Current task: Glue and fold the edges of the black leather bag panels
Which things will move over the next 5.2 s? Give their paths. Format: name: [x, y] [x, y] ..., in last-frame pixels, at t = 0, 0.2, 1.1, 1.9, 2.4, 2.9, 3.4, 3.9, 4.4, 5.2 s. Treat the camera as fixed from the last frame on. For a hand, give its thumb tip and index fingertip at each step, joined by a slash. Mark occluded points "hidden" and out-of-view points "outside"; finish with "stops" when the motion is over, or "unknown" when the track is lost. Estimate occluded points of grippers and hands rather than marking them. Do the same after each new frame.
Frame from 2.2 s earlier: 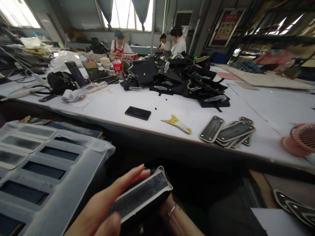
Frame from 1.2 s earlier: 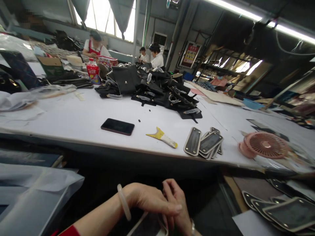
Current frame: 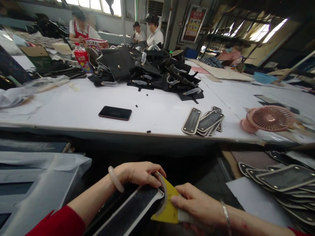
black leather bag: [132, 212] [133, 209] [134, 205] [133, 203] [119, 219] [122, 232] [128, 220] [132, 213] [133, 208] [135, 211]
yellow notched scraper tool: [170, 206] [169, 206] [166, 207] [157, 203] [145, 208] [177, 212] [163, 182] [153, 169] [144, 166] [161, 171]
left hand: [157, 190]/[167, 181] [159, 189]/[166, 176] [159, 184]/[164, 183] [157, 185]/[167, 168] [157, 188]/[163, 160] [148, 176]/[151, 173] [148, 176]/[153, 177] [148, 177]/[152, 182] [148, 177]/[152, 183] [143, 179]/[143, 163]
right hand: [169, 201]/[170, 209] [168, 200]/[168, 208] [165, 201]/[168, 212] [153, 197]/[157, 215] [146, 197]/[147, 221] [169, 215]/[161, 230] [159, 183]/[151, 178] [154, 166]/[143, 182] [137, 172]/[137, 174] [155, 169]/[163, 168]

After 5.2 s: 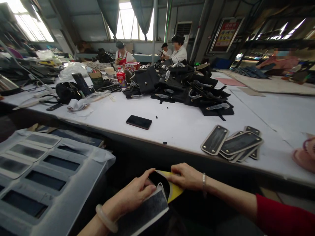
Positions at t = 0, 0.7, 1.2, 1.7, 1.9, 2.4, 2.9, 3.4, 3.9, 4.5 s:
black leather bag: [144, 214] [146, 212] [143, 215] [133, 224] [123, 232] [130, 227] [132, 226] [133, 223] [131, 228] [138, 221]
yellow notched scraper tool: [172, 184] [169, 183] [170, 187] [168, 197] [167, 201] [171, 210] [171, 186] [168, 178] [167, 182] [172, 188]
left hand: [154, 186]/[156, 172] [156, 186]/[159, 189] [155, 186]/[156, 190] [155, 188]/[157, 197] [152, 178]/[156, 193] [157, 188]/[164, 187] [155, 188]/[163, 192] [154, 189]/[161, 196] [155, 186]/[162, 190] [160, 190]/[162, 187]
right hand: [167, 180]/[175, 183] [153, 172]/[164, 174] [154, 174]/[165, 178] [154, 178]/[165, 186] [153, 180]/[165, 190] [160, 186]/[171, 202] [171, 172]/[163, 180] [158, 186]/[158, 179] [156, 184]/[158, 178] [162, 188]/[162, 179]

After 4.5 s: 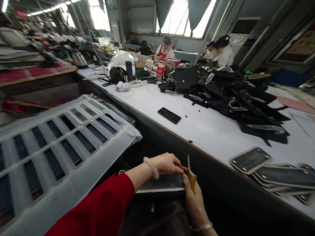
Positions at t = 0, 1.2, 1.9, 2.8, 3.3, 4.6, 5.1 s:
black leather bag: [157, 187] [139, 182] [139, 182] [137, 182] [135, 183] [146, 185] [146, 184]
yellow notched scraper tool: [191, 178] [128, 167] [125, 165] [127, 164] [127, 166] [137, 179] [137, 178]
left hand: [182, 174]/[182, 173] [115, 175]/[128, 172] [115, 177]/[111, 169] [116, 179]/[121, 173] [115, 177]/[121, 171] [116, 177]/[127, 172] [116, 180]/[129, 174]
right hand: [184, 173]/[182, 169] [126, 168]/[129, 170] [109, 166]/[123, 162] [108, 173]/[122, 164] [109, 171]/[123, 165] [121, 169]/[135, 172] [120, 171]/[133, 174]

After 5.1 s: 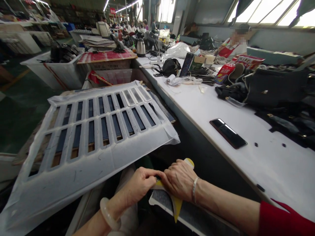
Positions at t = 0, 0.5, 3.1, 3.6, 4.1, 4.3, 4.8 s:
black leather bag: [190, 215] [193, 215] hidden [199, 216] [202, 218] [205, 220] [218, 228]
yellow notched scraper tool: [175, 194] [182, 181] [155, 218] [161, 218] [165, 216] [166, 215] [170, 222]
left hand: [155, 183]/[167, 183] [156, 181]/[164, 176] unknown
right hand: [159, 174]/[169, 184] [175, 161]/[181, 178] [151, 204]/[135, 210] [155, 204]/[136, 217] unknown

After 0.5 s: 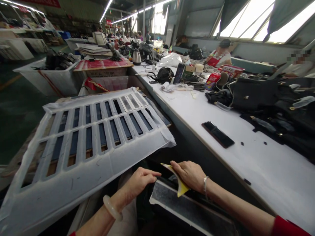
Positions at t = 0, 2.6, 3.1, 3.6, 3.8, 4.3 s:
black leather bag: [190, 210] hidden [195, 209] [197, 211] [200, 213] [211, 218]
yellow notched scraper tool: [179, 180] [155, 216] [161, 214] [164, 212] [165, 212] [169, 218]
right hand: [172, 161]/[178, 178] [151, 201]/[135, 210] [155, 201]/[137, 216] unknown

